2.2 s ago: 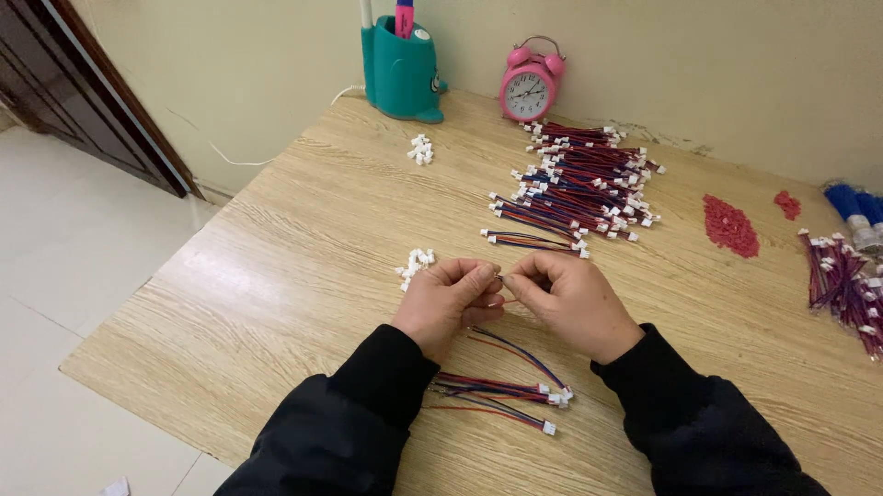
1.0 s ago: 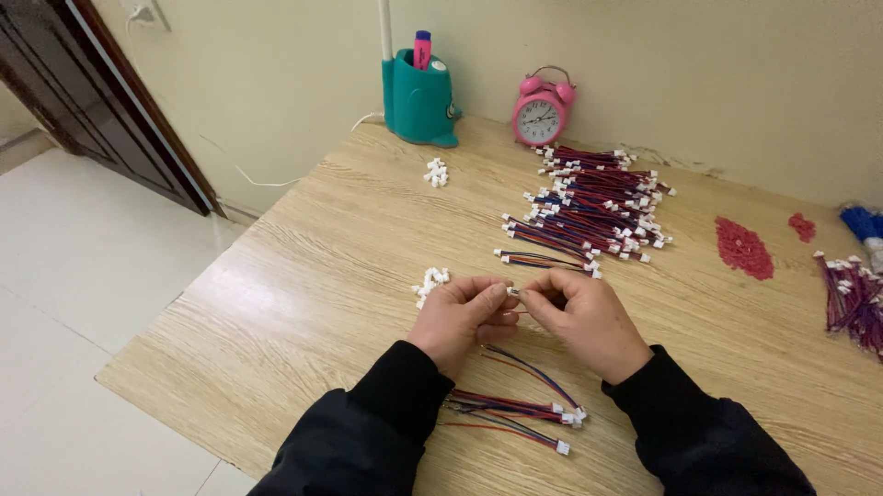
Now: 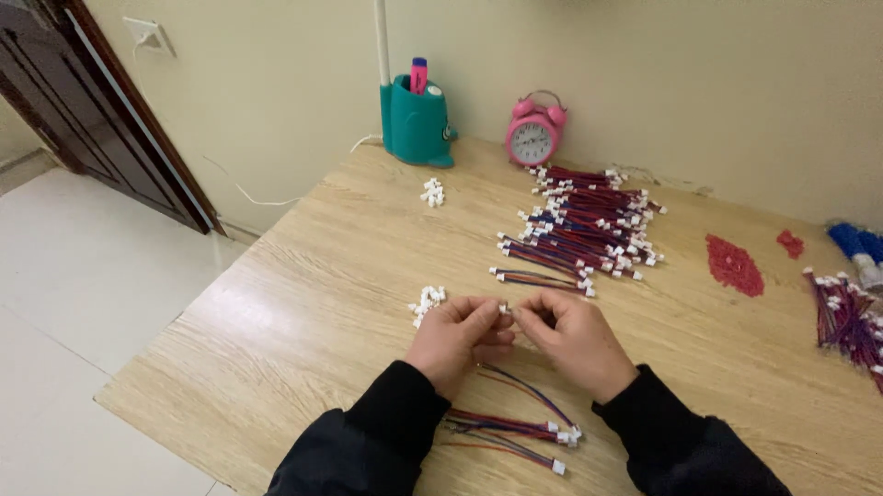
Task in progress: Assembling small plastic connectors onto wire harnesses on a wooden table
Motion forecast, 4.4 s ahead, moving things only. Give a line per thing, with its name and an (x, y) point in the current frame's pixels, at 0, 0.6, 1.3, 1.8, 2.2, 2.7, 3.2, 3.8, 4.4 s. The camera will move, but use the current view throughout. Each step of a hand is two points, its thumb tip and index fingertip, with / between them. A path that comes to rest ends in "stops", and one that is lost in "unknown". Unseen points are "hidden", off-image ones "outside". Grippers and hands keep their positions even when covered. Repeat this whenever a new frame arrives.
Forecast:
multicolored wire harness: (519, 313) (518, 313) (532, 315) (532, 316) (541, 310) (541, 309) (542, 310) (524, 308) (520, 313)
left hand: (494, 305)/(501, 306) (498, 308)/(502, 313) (503, 311)/(506, 307) (505, 312)/(509, 307) (513, 321)/(517, 319) (511, 318)/(515, 316) (509, 317)/(512, 313) (505, 306)/(504, 306) (496, 310)/(495, 292)

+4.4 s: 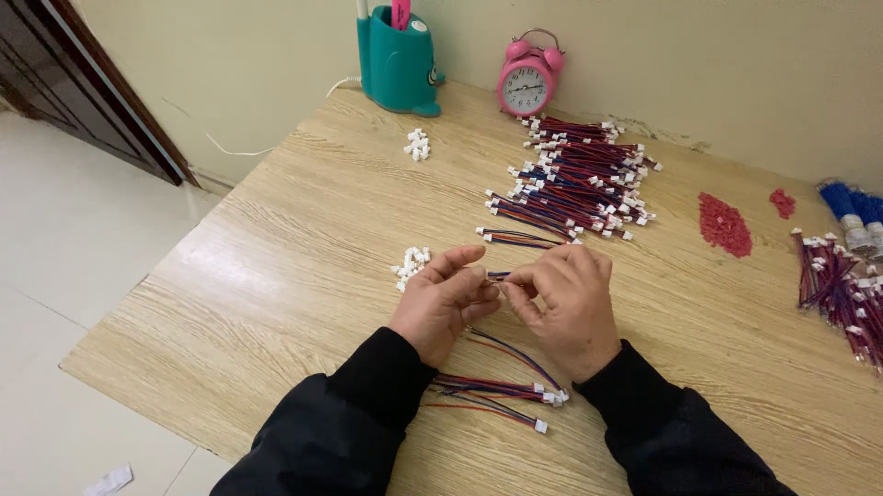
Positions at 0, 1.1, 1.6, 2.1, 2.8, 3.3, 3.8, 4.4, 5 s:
multicolored wire harness: (506, 277) (510, 278) (510, 280) (525, 277) stops
multicolored wire harness: (517, 353) (517, 353) (517, 353) (517, 353) (517, 363) (532, 342) (530, 318) (521, 310) (538, 295)
left hand: (481, 273)/(480, 254) (485, 275)/(484, 257) (492, 278)/(493, 262) (487, 279)/(488, 254) (514, 303)/(522, 287) (527, 312)/(530, 292) (537, 326)/(547, 316) (536, 324)/(536, 285) (497, 294)/(502, 295)
right hand: (507, 282)/(511, 284) (509, 277)/(517, 286) (504, 281)/(511, 288) (528, 346)/(532, 331) (566, 389)/(565, 370) (582, 342)/(579, 334) (555, 320)/(559, 295) (543, 308)/(550, 289) (573, 300)/(583, 278)

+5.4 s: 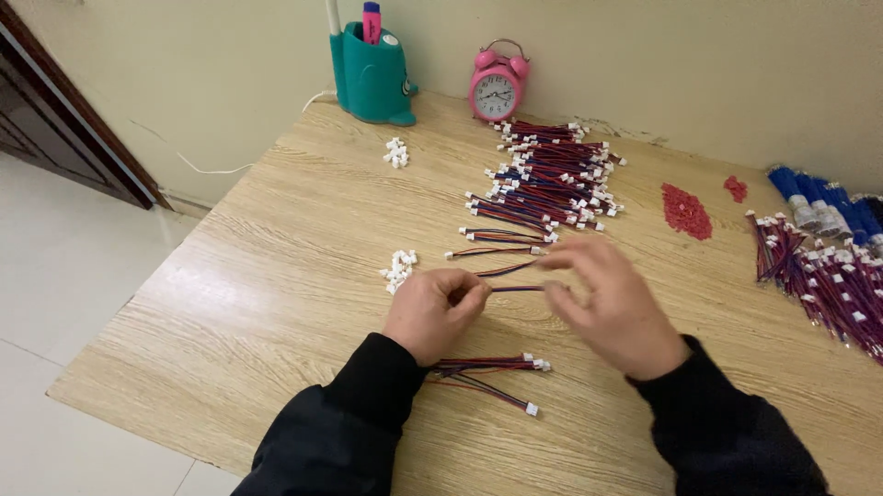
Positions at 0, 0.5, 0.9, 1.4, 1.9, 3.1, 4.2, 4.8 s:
multicolored wire harness: (516, 289) (499, 278) (497, 275) (495, 278) (492, 303) (497, 299) (499, 287) (499, 290)
left hand: (483, 290)/(487, 292) (482, 284)/(485, 279) (481, 280)/(483, 278) (483, 277)/(487, 275) (395, 263)/(398, 255) (428, 266)/(428, 262) (464, 286)/(467, 271) (471, 289)/(469, 273)
right hand: (548, 288)/(539, 266) (506, 278)/(499, 285) (505, 271)/(496, 275) (498, 280)/(495, 283) (488, 302)/(490, 301) (490, 297)/(489, 300) (491, 285)/(494, 290) (495, 286)/(501, 291)

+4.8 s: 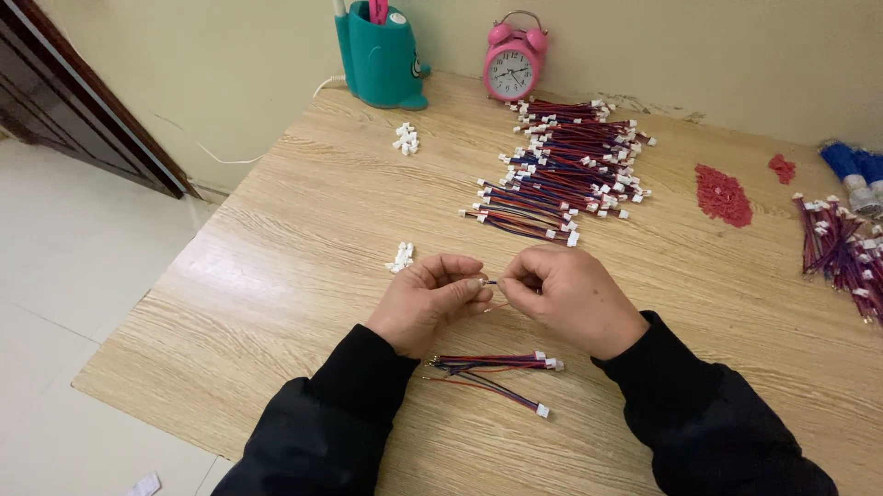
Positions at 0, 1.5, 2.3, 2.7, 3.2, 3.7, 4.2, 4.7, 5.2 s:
multicolored wire harness: (509, 287) (504, 288) (500, 291) (499, 285) (499, 278) (489, 271) stops
small white plastic connector: (481, 282) (487, 284) (487, 287) (484, 280) (481, 273) (471, 267) stops
left hand: (480, 284)/(479, 267) (481, 284)/(482, 279) (485, 288)/(484, 281) (480, 280)/(481, 276) (477, 274)/(479, 270) (472, 267)/(473, 268) (467, 269)/(463, 255) stops
right hand: (503, 283)/(510, 288) (497, 290)/(499, 295) (496, 290)/(497, 292) (497, 285)/(493, 290) (493, 272)/(490, 276) (490, 280)/(488, 280) (491, 273)/(494, 278) stops

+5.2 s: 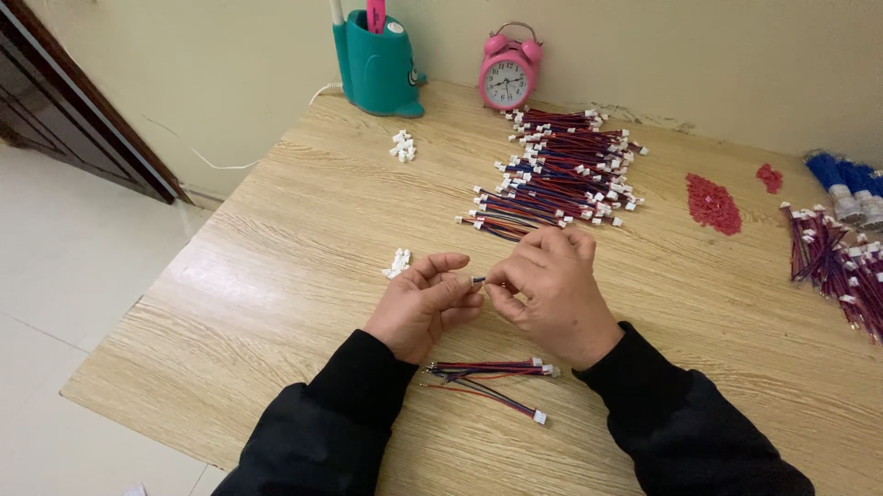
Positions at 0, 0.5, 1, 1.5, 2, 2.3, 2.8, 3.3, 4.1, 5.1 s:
multicolored wire harness: (486, 280) (498, 266) (512, 283) stops
multicolored wire harness: (491, 393) (491, 393) (491, 393) (491, 393) (514, 418) (546, 397) (559, 389) (533, 380) (515, 373) (498, 352)
small bunch of wire harnesses: (493, 368) (493, 368) (492, 369) (522, 381) (514, 387) (487, 395) stops
left hand: (467, 281)/(463, 263) (466, 271)/(463, 261) (476, 305)/(481, 283) (521, 443)/(516, 400) (513, 439)/(516, 419) (469, 432)/(471, 378) (568, 420)/(561, 430) (478, 408)/(480, 425) (509, 387)/(501, 402) (484, 364)/(483, 374)
right hand: (490, 281)/(494, 288) (498, 283)/(489, 261) (535, 372)/(543, 359) (560, 416)/(564, 385) (558, 443)/(563, 433) (629, 421)/(628, 432) (595, 425)/(571, 414) (603, 388)/(620, 413) (522, 388)/(528, 375) (509, 370)/(517, 379)

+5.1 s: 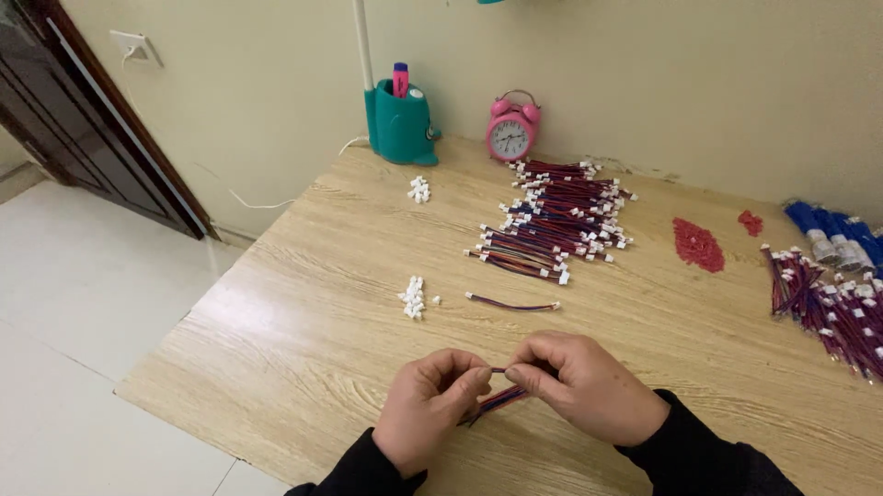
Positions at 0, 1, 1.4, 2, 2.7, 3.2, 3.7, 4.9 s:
multicolored wire harness: (501, 369) (499, 362) (490, 362) (486, 353) (499, 347) (497, 353) (492, 355) (501, 351)
left hand: (486, 371)/(485, 381) (482, 366)/(484, 367) (477, 367)/(478, 370) (467, 365)/(461, 348) (440, 293)/(436, 295) (462, 327)/(472, 325) (466, 330)/(472, 331) (470, 335)/(480, 333)
right hand: (507, 373)/(514, 383) (506, 363)/(500, 348) (494, 364)/(497, 374) (490, 351)/(490, 362) (500, 342)/(505, 357) (500, 350)/(499, 355) (495, 354)/(496, 356) (498, 348)/(502, 352)

